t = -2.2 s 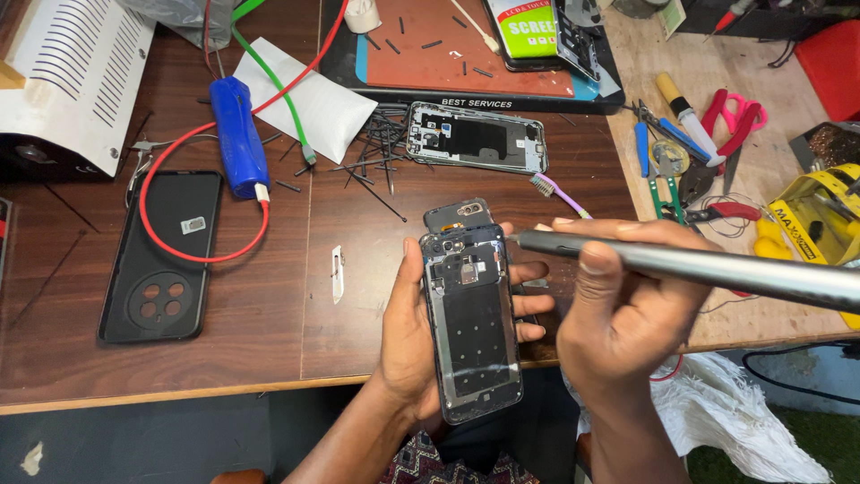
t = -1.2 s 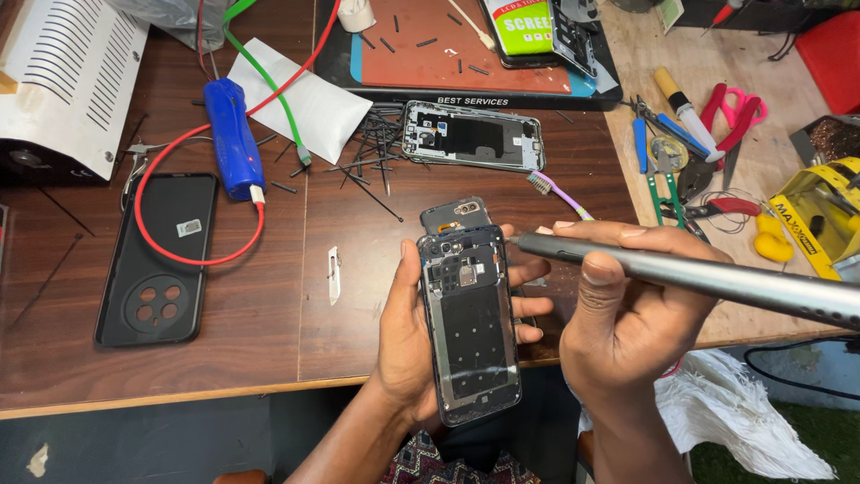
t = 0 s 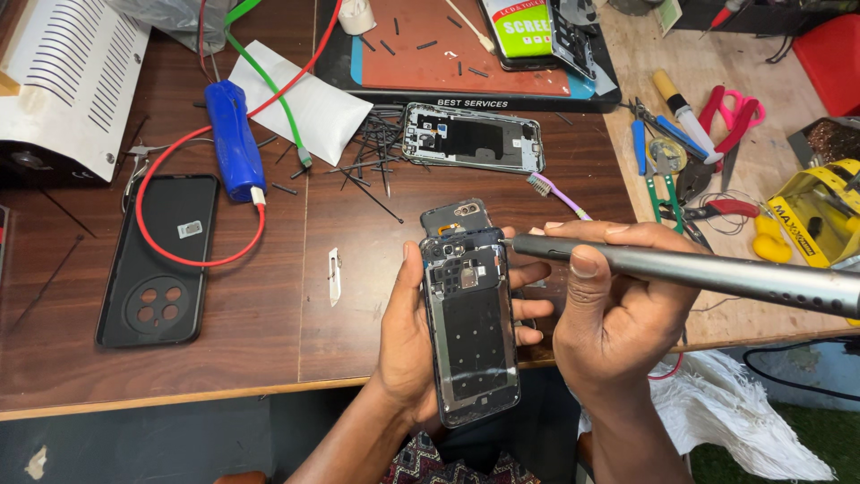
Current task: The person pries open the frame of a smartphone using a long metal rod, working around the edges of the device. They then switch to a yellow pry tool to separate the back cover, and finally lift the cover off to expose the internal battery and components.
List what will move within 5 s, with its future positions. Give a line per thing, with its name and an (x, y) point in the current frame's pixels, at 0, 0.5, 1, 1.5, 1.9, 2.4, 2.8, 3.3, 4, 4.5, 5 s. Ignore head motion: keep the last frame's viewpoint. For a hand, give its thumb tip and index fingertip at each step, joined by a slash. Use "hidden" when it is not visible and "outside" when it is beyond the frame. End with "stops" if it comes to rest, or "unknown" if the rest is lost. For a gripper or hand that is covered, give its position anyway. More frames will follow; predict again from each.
long silver electric screwdriver: (689, 270) (693, 275) (663, 317) (655, 324) (660, 317) (666, 320) (693, 294) (680, 273) (673, 275) (675, 283) (677, 285)
left hand: (399, 241)/(513, 236) (399, 242)/(512, 235) (399, 241)/(508, 234) (403, 242)/(508, 234) (402, 242)/(510, 237) (402, 244)/(511, 237) (394, 245)/(503, 233) (395, 247)/(511, 246) (402, 250)/(524, 276) (397, 251)/(527, 272) (399, 249)/(529, 271)
right hand: (579, 253)/(620, 241) (594, 258)/(637, 245) (556, 306)/(595, 277) (540, 303)/(581, 278) (547, 301)/(588, 276) (559, 301)/(596, 280) (590, 273)/(634, 263) (584, 265)/(625, 251) (551, 265)/(594, 248) (561, 267)/(600, 256) (571, 270)/(610, 253)

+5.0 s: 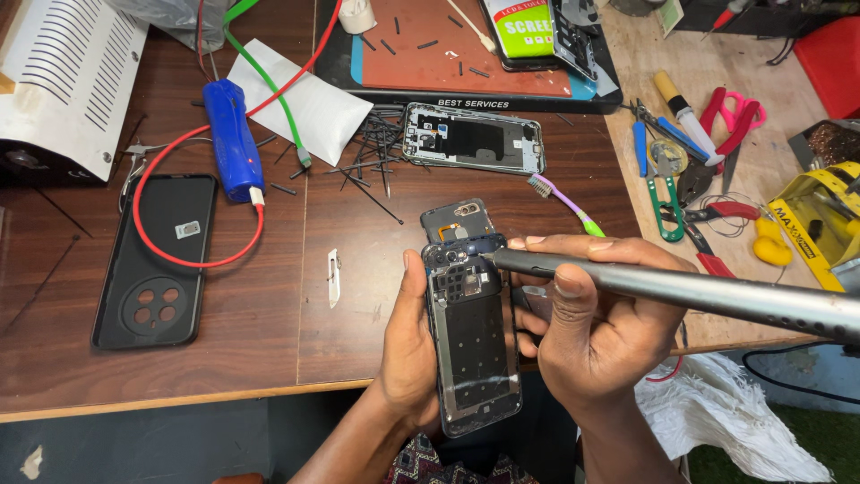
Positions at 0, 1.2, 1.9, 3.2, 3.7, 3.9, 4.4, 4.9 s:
long silver electric screwdriver: (679, 288) (627, 342) (627, 341) (670, 329) (646, 344) (635, 341) stops
left hand: (398, 251)/(530, 272) (400, 247)/(520, 245) stops
right hand: (572, 273)/(611, 256) (514, 329)/(553, 291) (501, 324)/(546, 292) (583, 323)/(623, 293) (528, 332)/(569, 297) (522, 328)/(561, 294) stops

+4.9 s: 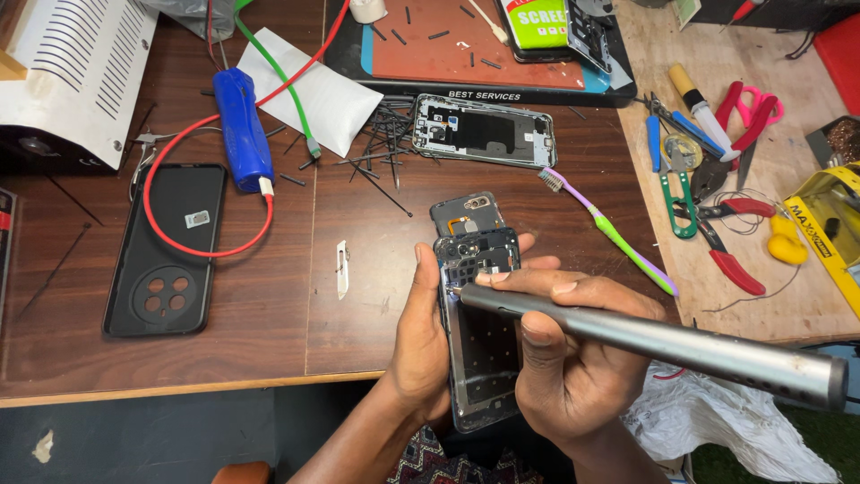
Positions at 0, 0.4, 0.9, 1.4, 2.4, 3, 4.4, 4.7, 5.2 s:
long silver electric screwdriver: (652, 339) (667, 343) (693, 274) (676, 270) (708, 264) (656, 261) (668, 261) (675, 264) (682, 274)
left hand: (413, 244)/(528, 242) (410, 244)/(526, 239) (406, 243)/(529, 241) (412, 248)/(523, 271) (403, 242)/(521, 235) (415, 249)/(513, 272) (415, 253)/(525, 276) stops
right hand: (535, 320)/(571, 286) (551, 325)/(591, 290) (598, 256)/(636, 247) (566, 264)/(609, 240) (618, 251)/(656, 241) (539, 260)/(578, 235) (540, 256)/(581, 238) (543, 256)/(587, 238) (563, 264)/(606, 241)

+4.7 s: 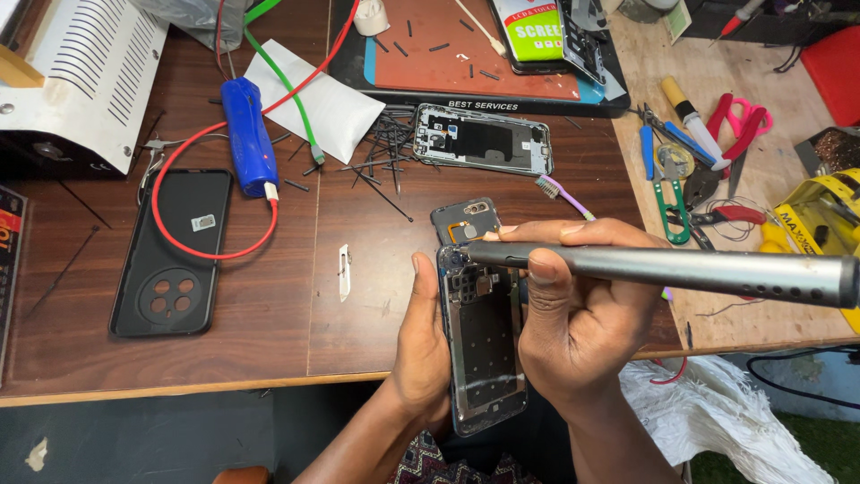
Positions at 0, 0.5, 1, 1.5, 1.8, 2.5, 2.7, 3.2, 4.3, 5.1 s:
opened black smartphone: (482, 337) (481, 338) (482, 339) (482, 338) (481, 338) (458, 317) (455, 304) (450, 273) (427, 280) (422, 258)
long silver electric screwdriver: (661, 268) (666, 278) (660, 274) (662, 275) (662, 275) (760, 291) (784, 301) (806, 322) (559, 241) (549, 235)
left hand: (412, 258)/(520, 277) (410, 260)/(520, 283) (415, 263)/(518, 282) (420, 258)/(517, 279) (417, 259)/(519, 282) (418, 225)/(509, 235) (503, 261)/(482, 226) (512, 329)/(487, 250) (345, 184)/(485, 224) (326, 197)/(422, 184)
right hand: (537, 260)/(579, 244) (556, 267)/(596, 246) (541, 268)/(584, 246) (541, 266)/(583, 247) (547, 267)/(587, 245) (747, 293)/(774, 279) (768, 301)/(793, 287) (706, 296)/(727, 294) (549, 259)/(575, 239) (519, 298)/(517, 274)

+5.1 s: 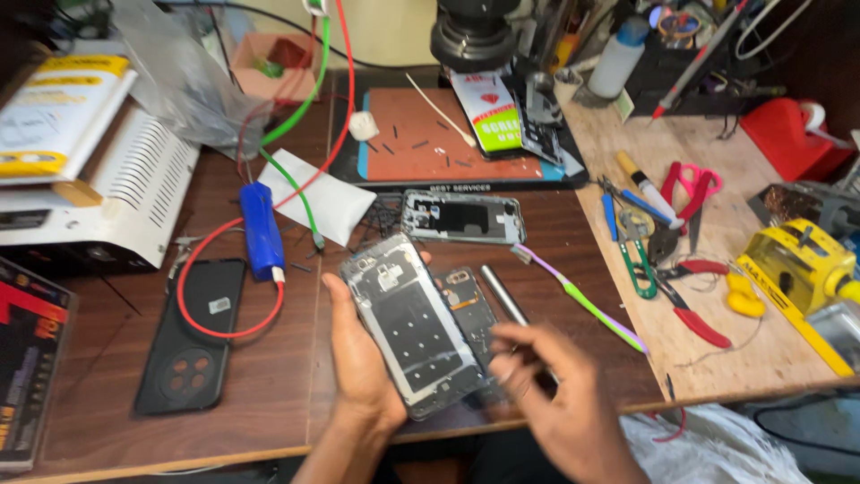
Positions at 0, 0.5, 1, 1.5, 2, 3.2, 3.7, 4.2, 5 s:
opened black smartphone: (411, 327) (416, 316) (394, 323) (411, 331) (383, 344) (429, 402) (401, 395) (402, 390) (435, 390)
left hand: (324, 278)/(408, 260) (416, 296)/(407, 283) (431, 321)/(424, 306) (415, 313)/(408, 297) (428, 356)/(396, 332) (363, 412)/(386, 419) (424, 411)/(404, 393) (442, 397)/(415, 377) (448, 406)/(450, 378)
right hand: (503, 360)/(501, 337) (474, 347)/(487, 330) (464, 335)/(482, 326) (462, 336)/(480, 334) (469, 364)/(495, 350) (483, 391)/(524, 383) (467, 376)/(513, 365) (472, 367)/(510, 362) (441, 408)/(477, 402)

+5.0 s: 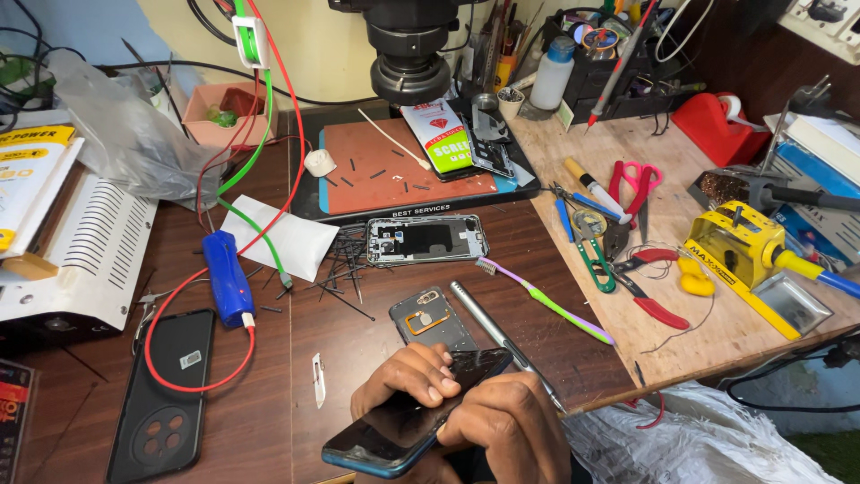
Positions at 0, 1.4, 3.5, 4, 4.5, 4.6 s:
opened black smartphone: (414, 414) (418, 423) hidden hidden hidden (328, 323)
left hand: (428, 427)/(429, 400) (455, 419)/(444, 408) (224, 26)/(185, 0) (246, 68)/(187, 28) (337, 295)/(297, 266) (351, 315)/(315, 283)
right hand: (420, 431)/(453, 420) (445, 455)/(474, 440) unknown

